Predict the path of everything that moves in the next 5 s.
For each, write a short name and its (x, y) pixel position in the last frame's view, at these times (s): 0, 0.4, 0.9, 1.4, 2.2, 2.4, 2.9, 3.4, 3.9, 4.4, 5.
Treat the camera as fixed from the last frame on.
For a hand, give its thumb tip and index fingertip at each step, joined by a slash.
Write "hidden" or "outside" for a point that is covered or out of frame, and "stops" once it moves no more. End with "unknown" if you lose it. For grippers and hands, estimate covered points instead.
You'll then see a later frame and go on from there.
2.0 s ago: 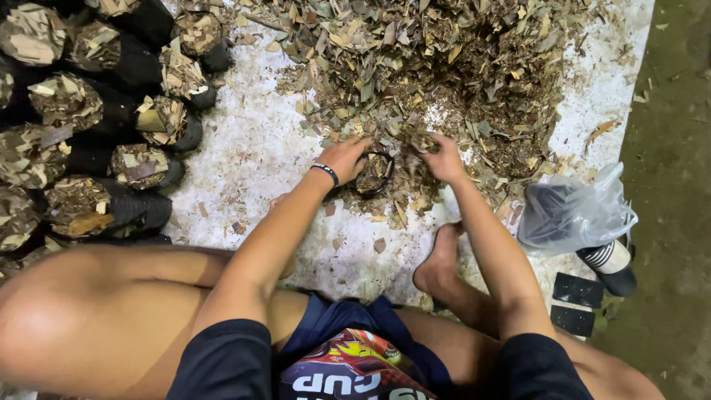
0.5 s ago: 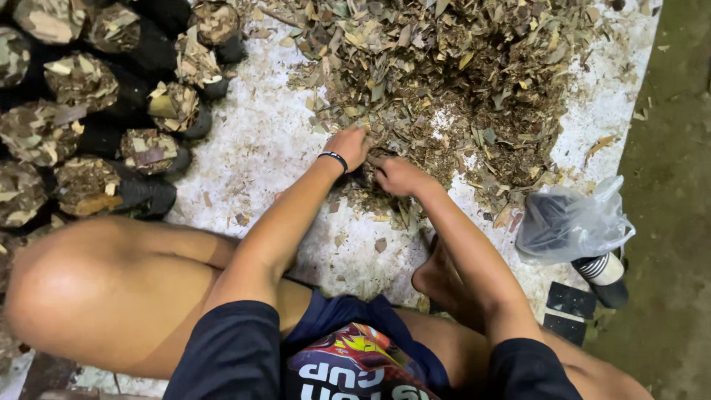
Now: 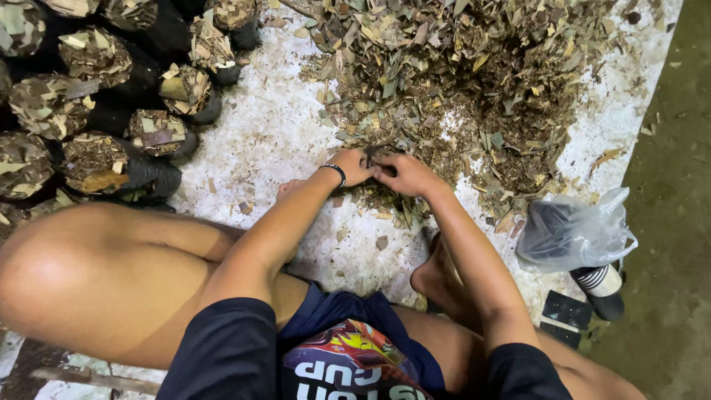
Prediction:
black plastic planting bag filled with leaf mulch: (378, 164) (375, 165) (383, 165) (391, 164) (394, 171) (392, 178) (392, 170) (392, 170) (390, 167) (384, 163) (382, 166)
left hand: (377, 172)/(361, 171) (369, 171)/(362, 170) (379, 173)/(367, 149) (389, 173)/(364, 157) (383, 168)/(380, 162) (385, 151)/(363, 160) (362, 148)/(371, 130) (367, 148)/(374, 131) (384, 153)/(384, 141) (377, 149)/(379, 137) (376, 149)/(376, 143)
right hand: (380, 174)/(376, 159) (375, 174)/(378, 154) (387, 172)/(388, 155) (411, 163)/(412, 149) (385, 203)/(388, 170) (424, 168)/(405, 154) (420, 169)/(417, 145) (456, 193)/(445, 155) (429, 158)/(432, 142) (397, 171)/(388, 143) (397, 177)/(383, 159)

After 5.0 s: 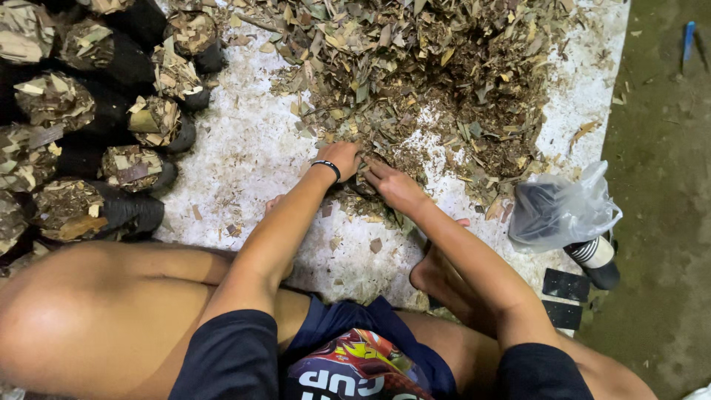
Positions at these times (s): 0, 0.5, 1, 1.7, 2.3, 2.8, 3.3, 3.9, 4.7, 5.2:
left hand: (358, 157)/(357, 151) (360, 154)/(360, 149) (359, 156)/(357, 153) (362, 153)/(360, 150) (367, 181)/(351, 186) (357, 168)/(355, 167) (360, 168)/(360, 168) (368, 171)/(354, 151) (367, 208)/(353, 156) (373, 201)/(362, 149)
right hand: (381, 182)/(366, 166) (380, 182)/(362, 168) (372, 174)/(367, 152) (372, 198)/(368, 161) (378, 181)/(371, 166) (381, 186)/(375, 162) (384, 189)/(364, 174) (399, 187)/(402, 173) (400, 177)/(400, 161) (399, 171)/(396, 162)

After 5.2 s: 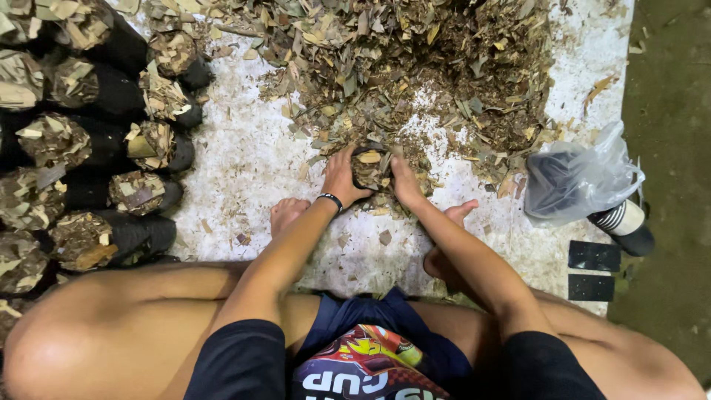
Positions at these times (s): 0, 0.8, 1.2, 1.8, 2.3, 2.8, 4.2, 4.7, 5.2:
left hand: (371, 191)/(352, 142) (371, 199)/(367, 143) (368, 199)/(366, 142) (361, 152)/(360, 139) (359, 146)/(360, 142) (355, 148)/(359, 145) (365, 153)/(363, 146) (368, 145)/(363, 144) (358, 148)/(361, 146)
right hand: (392, 158)/(391, 150) (382, 173)/(387, 158) (375, 190)/(370, 164) (372, 185)/(368, 155) (361, 187)/(364, 154) (355, 180)/(365, 157) (375, 183)/(376, 156) (367, 182)/(370, 155) (364, 176)/(368, 155)

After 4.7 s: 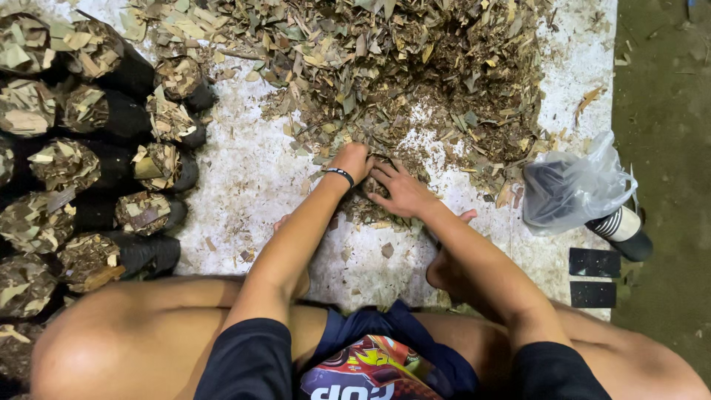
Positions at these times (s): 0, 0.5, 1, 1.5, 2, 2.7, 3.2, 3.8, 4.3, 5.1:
black plastic planting bag filled with leaf mulch: (375, 176) (375, 174) (378, 173) (379, 181) (378, 180) (377, 191) (372, 180) (370, 177) (377, 179) (370, 176)
left hand: (371, 159)/(365, 158) (361, 163)/(364, 161) (369, 159)/(372, 147) (364, 164)/(370, 152) (362, 174)/(361, 159) (376, 178)/(382, 166) (355, 166)/(353, 163) (355, 154)/(354, 148) (374, 168)/(368, 151) (362, 162)/(365, 152)
right hand: (371, 197)/(373, 170) (368, 191)/(372, 170) (381, 186)/(379, 166) (385, 191)/(385, 173) (402, 163)/(400, 153) (387, 148)/(377, 110) (406, 143)/(404, 133) (398, 169)/(395, 138) (419, 159)/(415, 149) (378, 188)/(376, 158)

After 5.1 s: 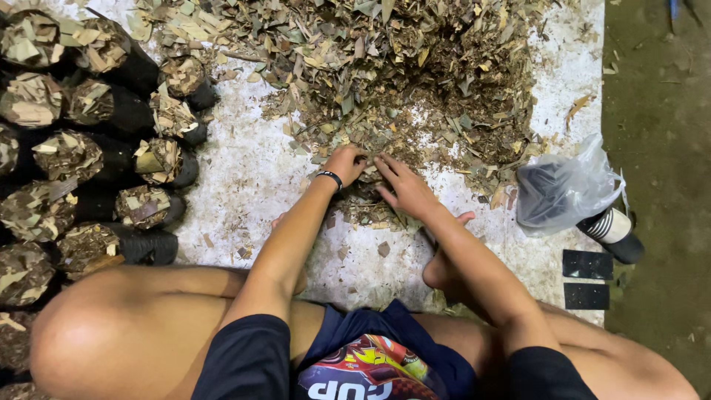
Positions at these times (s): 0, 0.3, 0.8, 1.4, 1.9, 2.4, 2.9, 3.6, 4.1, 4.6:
left hand: (364, 164)/(366, 154) (363, 161)/(366, 156) (365, 159)/(366, 156) (367, 158)/(366, 155) (367, 161)/(367, 157) (357, 180)/(348, 180) (358, 179)/(357, 176) (356, 178)/(349, 181) (361, 176)/(352, 175) (382, 184)/(389, 173)
right hand: (379, 189)/(378, 160) (369, 208)/(371, 170) (364, 195)/(378, 168) (372, 212)/(366, 179) (363, 211)/(368, 183) (383, 195)/(374, 178) (376, 208)/(366, 184) (370, 191)/(364, 177) (385, 180)/(384, 165) (397, 185)/(397, 178)

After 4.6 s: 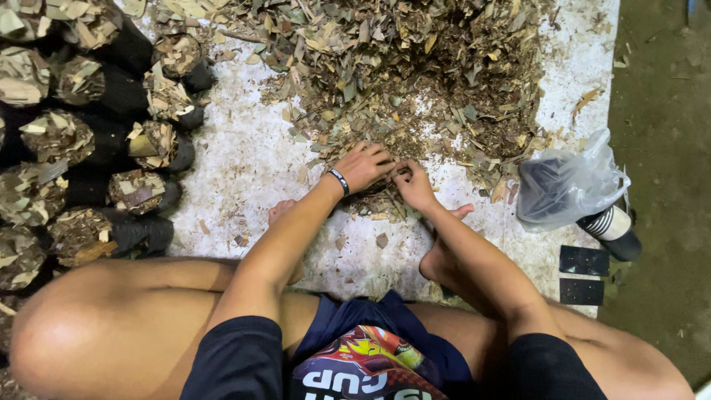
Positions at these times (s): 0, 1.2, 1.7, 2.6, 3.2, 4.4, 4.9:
black plastic planting bag filled with leaf mulch: (379, 178) (365, 168) (186, 152) (100, 181) (92, 183) hidden hidden
left hand: (383, 175)/(390, 165) (378, 149)/(376, 146) outside (38, 202)/outside (52, 194)/outside (146, 140)/(154, 138) (181, 101)/(185, 91)
right hand: (397, 177)/(398, 170) (388, 160)/(379, 163) (221, 140)/(229, 147) (128, 210)/(116, 152) (124, 203)/(98, 157) (389, 116)/(385, 112) (474, 275)/(477, 268)

